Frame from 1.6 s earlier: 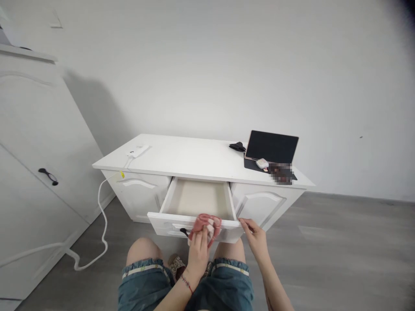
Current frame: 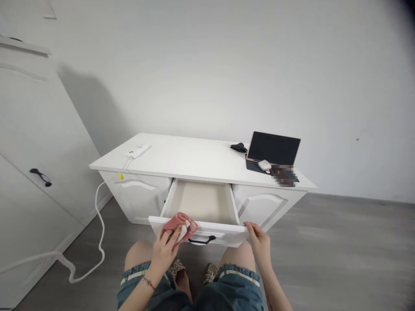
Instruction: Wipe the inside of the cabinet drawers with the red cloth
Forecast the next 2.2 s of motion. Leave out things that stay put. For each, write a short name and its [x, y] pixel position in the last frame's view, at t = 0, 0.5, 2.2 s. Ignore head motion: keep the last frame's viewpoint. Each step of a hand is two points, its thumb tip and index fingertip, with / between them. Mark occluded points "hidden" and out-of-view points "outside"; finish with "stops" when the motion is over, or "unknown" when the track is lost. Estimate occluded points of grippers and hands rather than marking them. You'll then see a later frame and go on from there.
red patterned cloth: [181, 226] [225, 235] [180, 244]
white drawer with black handle: [199, 219] [200, 219] [202, 198]
left hand: [175, 238]/[184, 226] [221, 246]/[231, 237] [187, 236]/[192, 234]
right hand: [248, 224]/[245, 226] [248, 223]/[245, 225] [197, 207]/[194, 207]

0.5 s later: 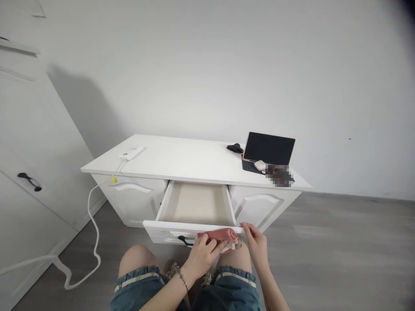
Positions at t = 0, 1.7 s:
red patterned cloth: [220, 238] [175, 249]
white drawer with black handle: [196, 222] [198, 200]
left hand: [217, 250]/[227, 240] [183, 240]/[188, 238]
right hand: [244, 225]/[241, 227] [193, 209]/[190, 209]

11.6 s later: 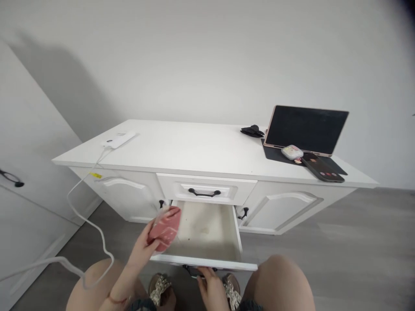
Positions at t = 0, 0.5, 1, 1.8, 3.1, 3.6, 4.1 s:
red patterned cloth: [165, 229] [158, 296] [165, 237] [221, 239] hidden [189, 232] [216, 238]
white drawer with black handle: [204, 244] [202, 244] [200, 226] [201, 222] stops
left hand: [159, 238]/[158, 220] [158, 291]/[151, 291] [172, 240]/[165, 237] [226, 240]/[221, 240] unknown
right hand: [203, 276]/[197, 270] [222, 264]/[220, 273] [235, 234]/[233, 229] [241, 225]/[240, 232] [236, 226]/[234, 228] stops

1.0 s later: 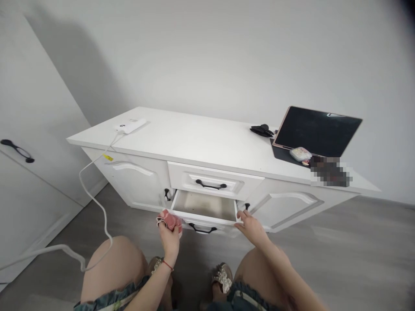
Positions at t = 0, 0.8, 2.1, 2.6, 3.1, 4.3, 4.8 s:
red patterned cloth: [170, 222] [223, 229] hidden [193, 220] [218, 228] [170, 204] [176, 204]
white drawer with black handle: [204, 215] [205, 212] [205, 212] [206, 210] [204, 211] [206, 205] [205, 200]
left hand: [176, 225]/[171, 222] [228, 230]/[223, 230] unknown
right hand: [237, 226]/[235, 221] [243, 218]/[241, 224] [238, 218]/[236, 220] [237, 217]/[236, 220] [239, 217]/[237, 220] [221, 209]/[220, 209] [214, 201]/[216, 200]

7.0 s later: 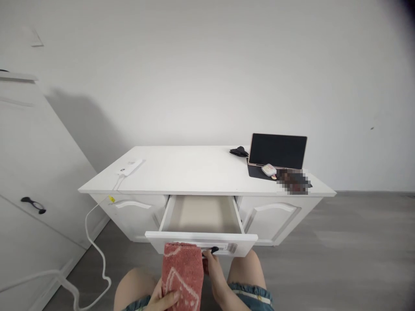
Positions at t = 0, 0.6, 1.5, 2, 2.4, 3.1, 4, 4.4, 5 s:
red patterned cloth: hidden [196, 260] [228, 239] [227, 237] [220, 227] [211, 216] [200, 233] [198, 209] [191, 202]
white drawer with black handle: [202, 233] [215, 232] [204, 244] [204, 246] [200, 241] stops
right hand: [203, 249]/[200, 261] [210, 251]/[207, 244] [208, 257]/[208, 250] stops

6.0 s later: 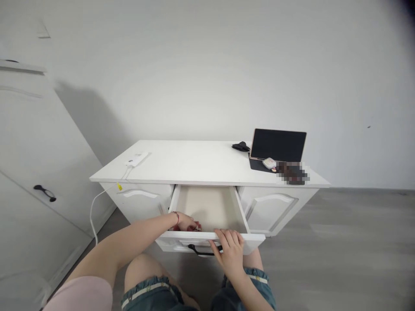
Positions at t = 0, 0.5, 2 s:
red patterned cloth: [193, 227] [181, 213] [233, 244]
left hand: [187, 235]/[195, 233] [177, 218]/[186, 213] [232, 255]/[238, 251]
right hand: [213, 239]/[214, 231] [226, 242]/[222, 234] [246, 221]/[242, 234]

